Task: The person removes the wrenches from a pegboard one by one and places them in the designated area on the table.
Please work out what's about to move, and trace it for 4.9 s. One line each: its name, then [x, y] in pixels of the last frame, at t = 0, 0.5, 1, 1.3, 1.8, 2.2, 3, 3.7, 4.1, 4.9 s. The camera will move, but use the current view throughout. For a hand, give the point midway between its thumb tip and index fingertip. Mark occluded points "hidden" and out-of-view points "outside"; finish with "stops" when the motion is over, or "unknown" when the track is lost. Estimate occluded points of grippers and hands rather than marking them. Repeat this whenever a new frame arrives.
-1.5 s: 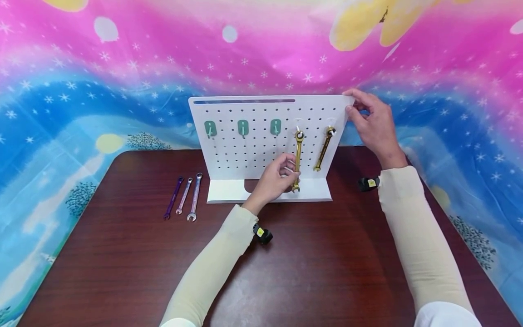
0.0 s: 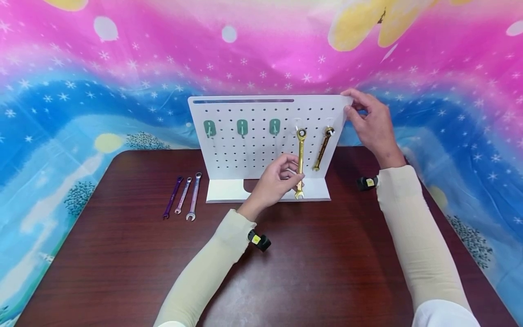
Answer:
gold ratchet wrench: [301, 163] [292, 171] [267, 181] [248, 187] [220, 188] [198, 191] [165, 193] [161, 198] [162, 199] [166, 199]
left hand: [305, 171] [296, 177] [270, 186] [252, 192] [223, 192] [200, 194] [166, 194] [163, 198] [165, 200] [167, 199]

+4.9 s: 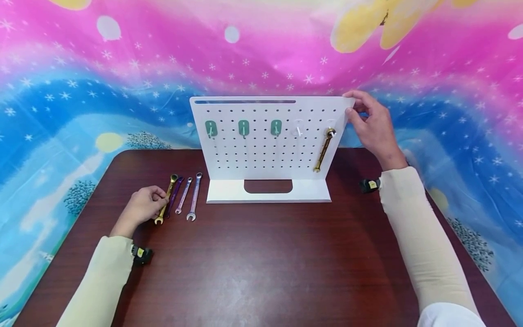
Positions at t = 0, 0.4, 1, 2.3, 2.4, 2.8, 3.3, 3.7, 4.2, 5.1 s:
gold ratchet wrench: [324, 150] [324, 150] [324, 150] [324, 150] [324, 150] [324, 150] [327, 150] [329, 152] [330, 158] [332, 164]
left hand: [168, 199] [168, 199] [169, 199] [282, 184] [290, 183] [313, 175] [328, 162] [333, 161] [332, 167] [335, 170]

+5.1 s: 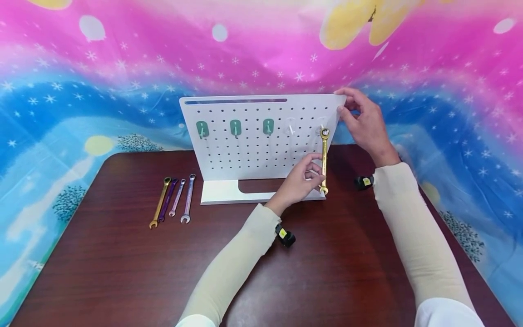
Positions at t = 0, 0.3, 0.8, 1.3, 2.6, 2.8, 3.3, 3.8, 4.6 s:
gold ratchet wrench: [324, 162] [325, 163] [326, 163] [329, 163] [266, 193] [251, 195] [213, 202] [177, 202] [147, 203]
left hand: [328, 168] [329, 170] [331, 170] [333, 170] [269, 198] [254, 201] [217, 205] [179, 206] [149, 203]

